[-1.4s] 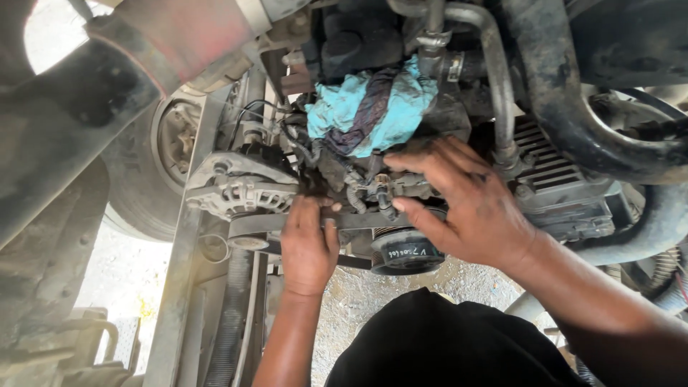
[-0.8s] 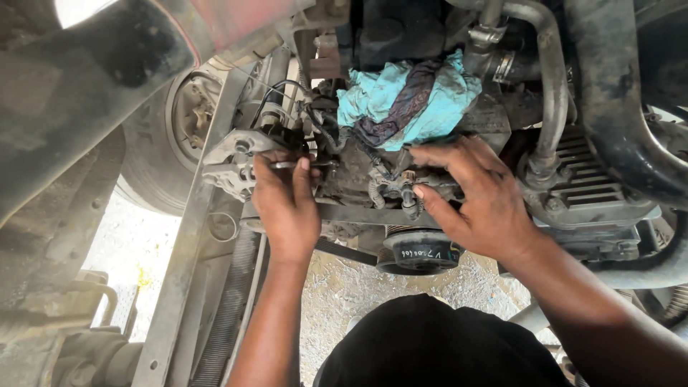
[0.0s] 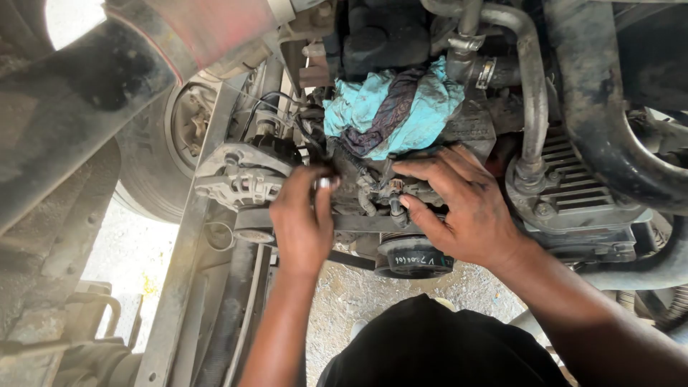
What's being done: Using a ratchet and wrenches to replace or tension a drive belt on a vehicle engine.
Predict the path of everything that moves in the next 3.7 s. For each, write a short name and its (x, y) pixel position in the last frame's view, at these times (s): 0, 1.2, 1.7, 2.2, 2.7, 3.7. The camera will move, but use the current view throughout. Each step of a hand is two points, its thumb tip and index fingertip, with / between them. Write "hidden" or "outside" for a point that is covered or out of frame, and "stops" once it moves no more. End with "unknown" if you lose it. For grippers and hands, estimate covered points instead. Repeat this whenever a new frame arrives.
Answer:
silver combination wrench: (324, 183) (325, 239) (252, 166) (263, 179) (267, 179) (281, 182)
left hand: (326, 182)/(323, 176) (336, 243)/(333, 230) (277, 238)/(264, 230) (328, 239)/(300, 214) (331, 237)/(300, 211) (333, 234)/(301, 207)
right hand: (404, 198)/(404, 167) (358, 260)/(341, 203) (252, 185)/(256, 171) (260, 184)/(257, 172) (258, 180)/(259, 167) (312, 200)/(306, 197)

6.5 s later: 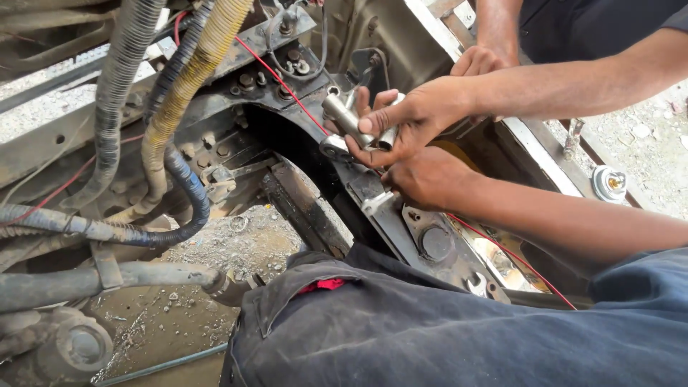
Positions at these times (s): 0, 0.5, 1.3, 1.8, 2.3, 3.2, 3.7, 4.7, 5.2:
silver combination wrench: (385, 198) (391, 206) (406, 226) (406, 226) (406, 226) hidden hidden hidden hidden
ratchet with extension bar and black grip: (340, 149) (340, 149) (340, 149) (355, 166) (361, 161) outside outside outside outside
deep steel socket: hidden (393, 237) (275, 355) (254, 352) (255, 355) outside outside outside outside
right hand: (394, 187)/(402, 183) (391, 241)/(389, 222) (289, 361)/(285, 319) (367, 179)/(354, 150) (365, 170)/(361, 151) outside/(219, 377) outside outside outside

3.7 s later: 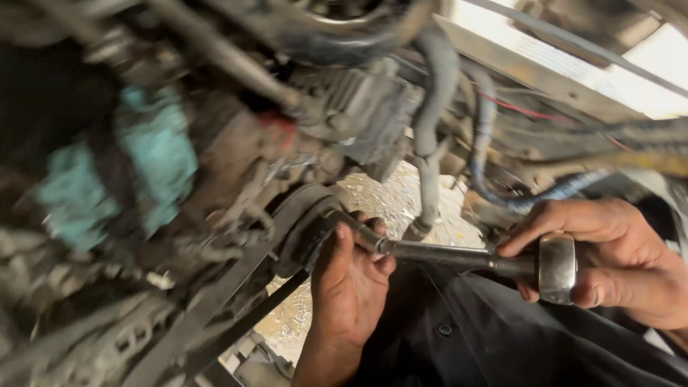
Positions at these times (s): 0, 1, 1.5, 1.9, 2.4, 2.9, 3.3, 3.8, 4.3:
ratchet with extension bar and black grip: (550, 268) outside outside outside (232, 385) outside (236, 359) (250, 347) (240, 353)
deep steel socket: (356, 230) (235, 337) (249, 316) (220, 303) (177, 268) (172, 265) (176, 260) (183, 254) (180, 250)
left hand: (338, 228)/(360, 217) (228, 335)/(255, 313) (257, 313)/(280, 292) (240, 305)/(253, 284) (223, 288)/(243, 266) (208, 311)/(237, 292) (229, 287)/(248, 288) (225, 279)/(248, 279) (221, 274)/(239, 275)
right hand: (574, 286)/(511, 249) outside outside/(318, 377) (295, 380)/(266, 375) (284, 344)/(258, 337) (263, 354)/(253, 334) (293, 331)/(269, 307) (296, 317)/(283, 311) (277, 334)/(261, 316)

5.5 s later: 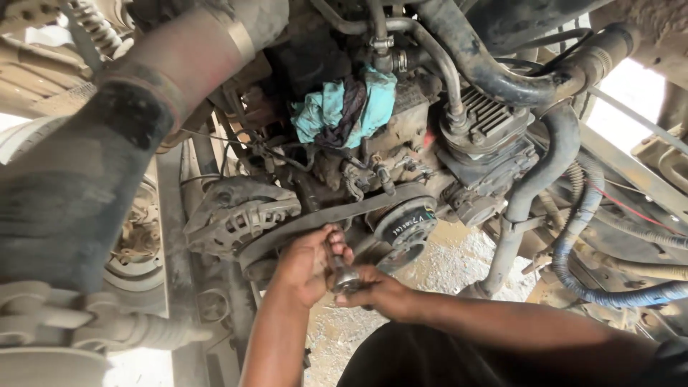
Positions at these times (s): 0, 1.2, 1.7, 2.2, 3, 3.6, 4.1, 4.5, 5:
ratchet with extension bar and black grip: (345, 282) (356, 277) (360, 268) (358, 269) (356, 271) (358, 271) (356, 275) (358, 276) (370, 282)
deep steel socket: (307, 197) (310, 192) (309, 189) (309, 191) (305, 195) (307, 192) (310, 193) (310, 194) (321, 202)
left hand: (329, 224)/(334, 231) (337, 223)/(342, 227) (339, 219)/(340, 232) (339, 219)/(339, 232) (336, 225)/(338, 237) (342, 225)/(347, 234) (339, 223)/(341, 231) (338, 223)/(339, 234) (355, 231)/(360, 241)
right hand: (352, 296)/(352, 287) (349, 297)/(343, 285) (376, 274)/(365, 258) (383, 274)/(376, 254) (388, 264)/(370, 248) (381, 278)/(367, 256) (359, 296)/(363, 281) (350, 303)/(350, 281) (390, 286)/(374, 261)

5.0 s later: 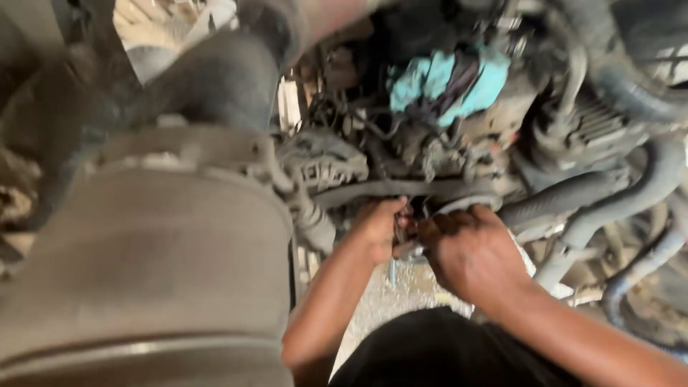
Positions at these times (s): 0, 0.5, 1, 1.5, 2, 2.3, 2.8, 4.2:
ratchet with extension bar and black grip: (412, 250) (403, 246) (400, 251) (409, 248) (405, 245) (399, 245) (409, 245) (400, 243)
left hand: (404, 199)/(407, 210) (395, 192)/(396, 199) (394, 195)/(395, 205) (396, 194)/(398, 203) (397, 193)/(400, 205) (392, 189)/(394, 200) stops
right hand: (434, 257)/(423, 229) (412, 261)/(412, 238) (388, 271)/(394, 260) (394, 269)/(399, 251) (428, 258)/(423, 232) (387, 261)/(390, 252) (394, 266)/(400, 243) (385, 265)/(390, 253)

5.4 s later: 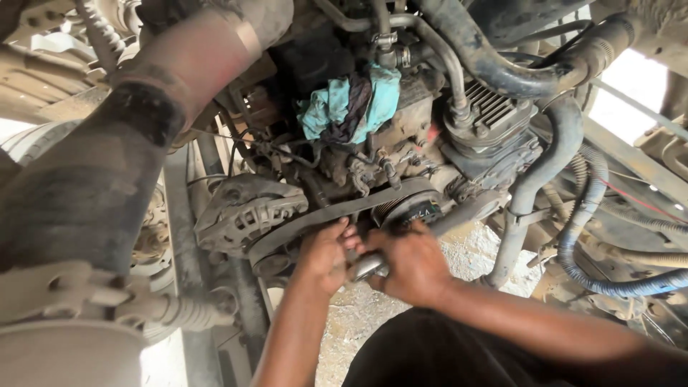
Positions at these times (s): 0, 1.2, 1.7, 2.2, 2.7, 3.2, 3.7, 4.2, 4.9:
ratchet with extension bar and black grip: (367, 266) (366, 269) (363, 268) (369, 273) (377, 276) (372, 279) (365, 286) (378, 275) (371, 274)
deep steel socket: (316, 189) (318, 191) (319, 188) (320, 195) (323, 197) (325, 196) (327, 199) (320, 199) (322, 196)
left hand: (346, 218)/(347, 229) (347, 223)/(350, 233) (346, 217)/(348, 227) (348, 220)/(351, 228) (353, 223)/(356, 227) (346, 229)/(351, 232) (350, 226)/(351, 237) (351, 223)/(350, 234) (351, 221)/(348, 243)
right hand: (368, 284)/(365, 255) (378, 285)/(376, 254) (352, 291)/(350, 276) (356, 294)/(362, 274) (366, 300)/(368, 291) (393, 287)/(383, 253) (351, 313)/(353, 298) (371, 288)/(370, 264) (398, 262)/(390, 250)

